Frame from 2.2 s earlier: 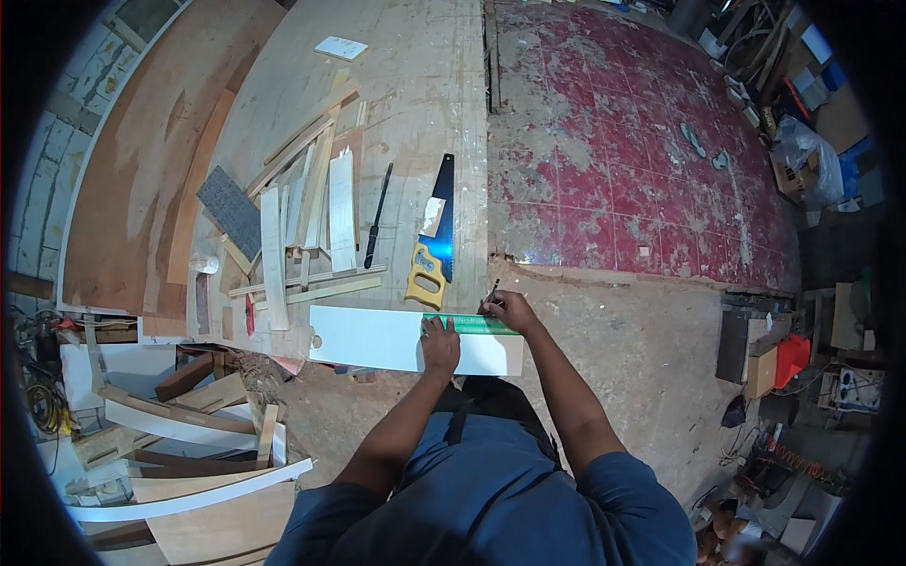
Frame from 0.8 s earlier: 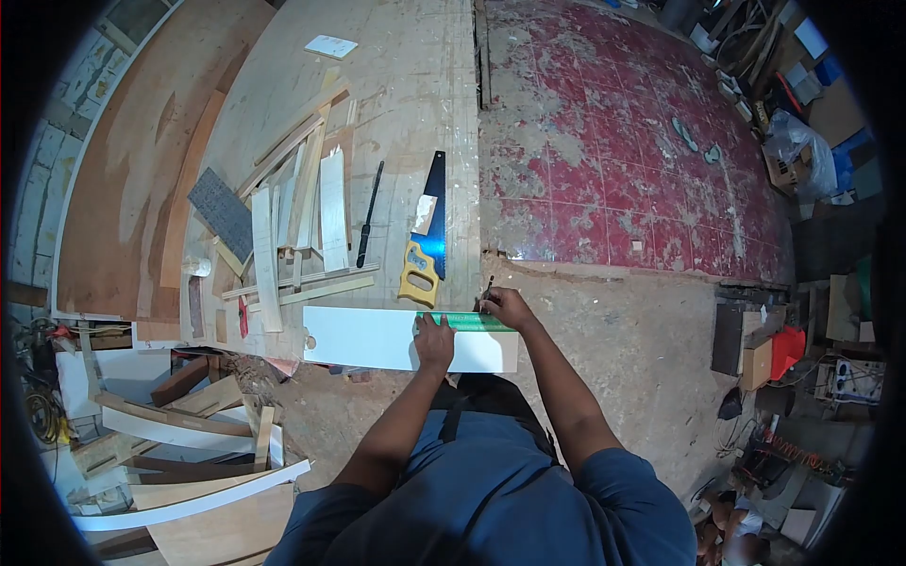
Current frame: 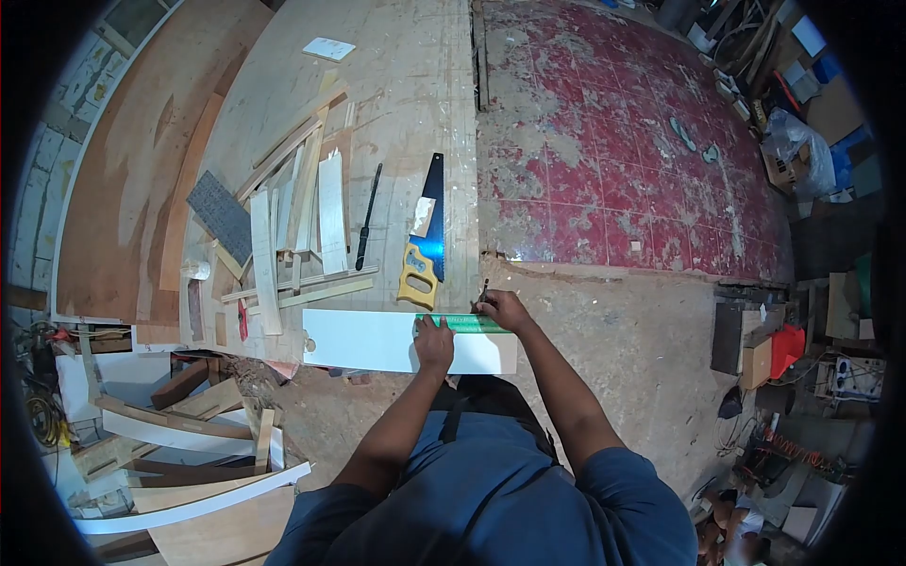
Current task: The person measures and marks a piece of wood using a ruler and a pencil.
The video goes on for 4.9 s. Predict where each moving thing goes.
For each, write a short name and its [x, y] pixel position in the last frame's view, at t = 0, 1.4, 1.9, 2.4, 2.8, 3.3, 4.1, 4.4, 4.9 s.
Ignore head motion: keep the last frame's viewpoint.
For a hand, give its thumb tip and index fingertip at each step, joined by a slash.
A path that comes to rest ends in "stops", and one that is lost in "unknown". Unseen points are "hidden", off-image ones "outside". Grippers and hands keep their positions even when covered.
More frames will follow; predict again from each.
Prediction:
green transparent ruler: [466, 324] [465, 324] [465, 324] [466, 325] [467, 325] [459, 335] [456, 340] [466, 351] [472, 363]
dark pencil: [483, 293] [491, 297] [487, 302] [486, 302] [519, 308] [514, 326] [514, 346] [528, 369] [504, 386]
left hand: [452, 327]/[439, 323] [452, 328]/[439, 321] [453, 328]/[439, 320] [452, 327]/[438, 318] [447, 326]/[442, 318] [446, 341]/[447, 325] [467, 359]/[457, 315] [477, 359]/[458, 321] [479, 345]/[475, 313]
right hand: [480, 306]/[480, 306] [481, 304]/[486, 308] [479, 309]/[482, 307] [481, 308]/[483, 307] [510, 305]/[510, 299] [503, 321]/[502, 315] [505, 335]/[506, 325] [526, 354]/[537, 343] [497, 380]/[518, 375]

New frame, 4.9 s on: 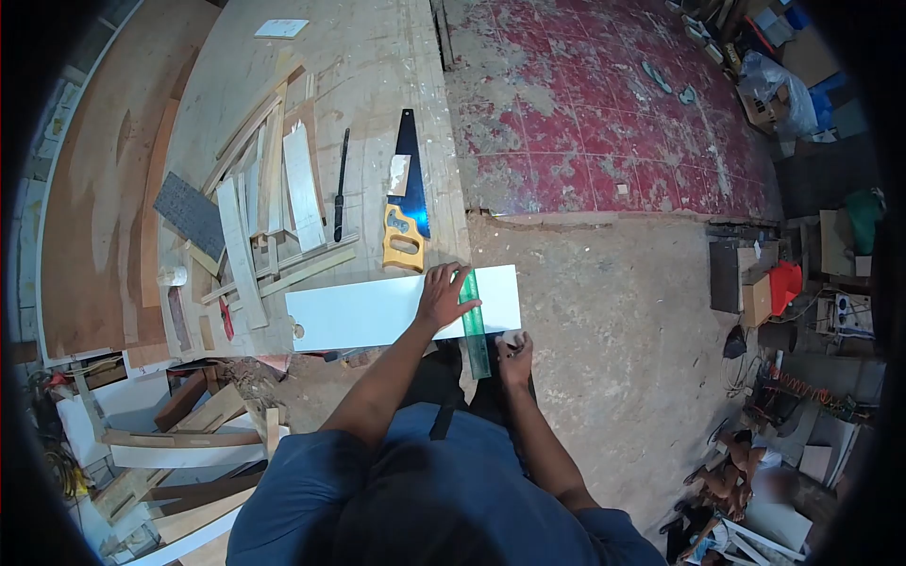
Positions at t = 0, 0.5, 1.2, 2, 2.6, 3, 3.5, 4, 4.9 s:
dark pencil: [510, 344] [486, 356] [483, 357] [487, 356] [486, 356] [485, 357] [487, 357] [485, 357] [487, 283]
left hand: [478, 302]/[469, 268] [471, 287]/[462, 267] stops
right hand: [502, 338]/[523, 330] [470, 351]/[471, 349] [468, 351]/[468, 351] [472, 351]/[473, 351] [472, 350]/[472, 351] [471, 350]/[471, 350] [472, 351]/[472, 350] [472, 351]/[472, 351] [480, 285]/[484, 277]

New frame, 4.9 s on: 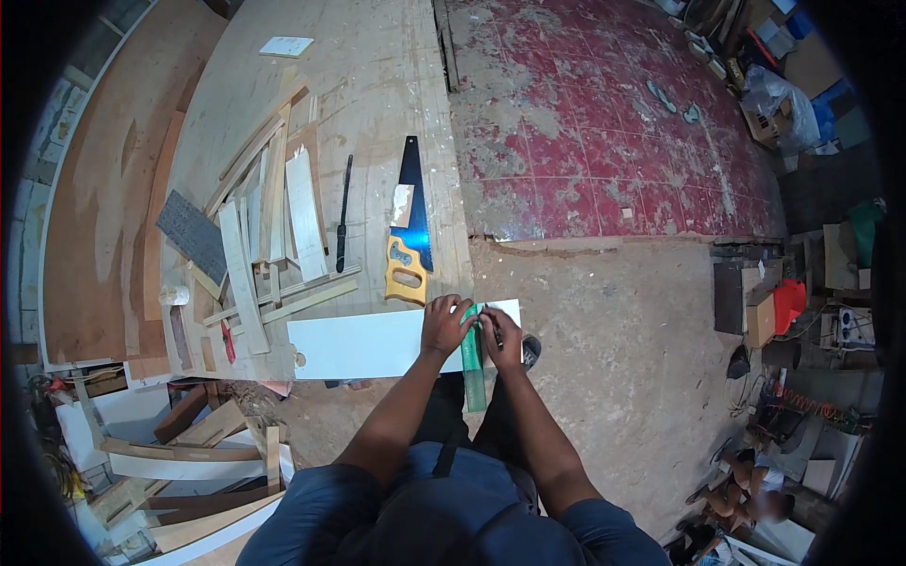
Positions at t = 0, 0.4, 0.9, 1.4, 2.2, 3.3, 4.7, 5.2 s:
dark pencil: [490, 320] [492, 335] [490, 335] [488, 322] [488, 330] [504, 400] [490, 323] [493, 380]
right hand: [483, 321]/[487, 314] [480, 341]/[494, 320] [481, 338]/[493, 320] [481, 321]/[489, 315] [479, 324]/[486, 321] [495, 393]/[501, 390] [478, 319]/[485, 313] [483, 374]/[490, 370]

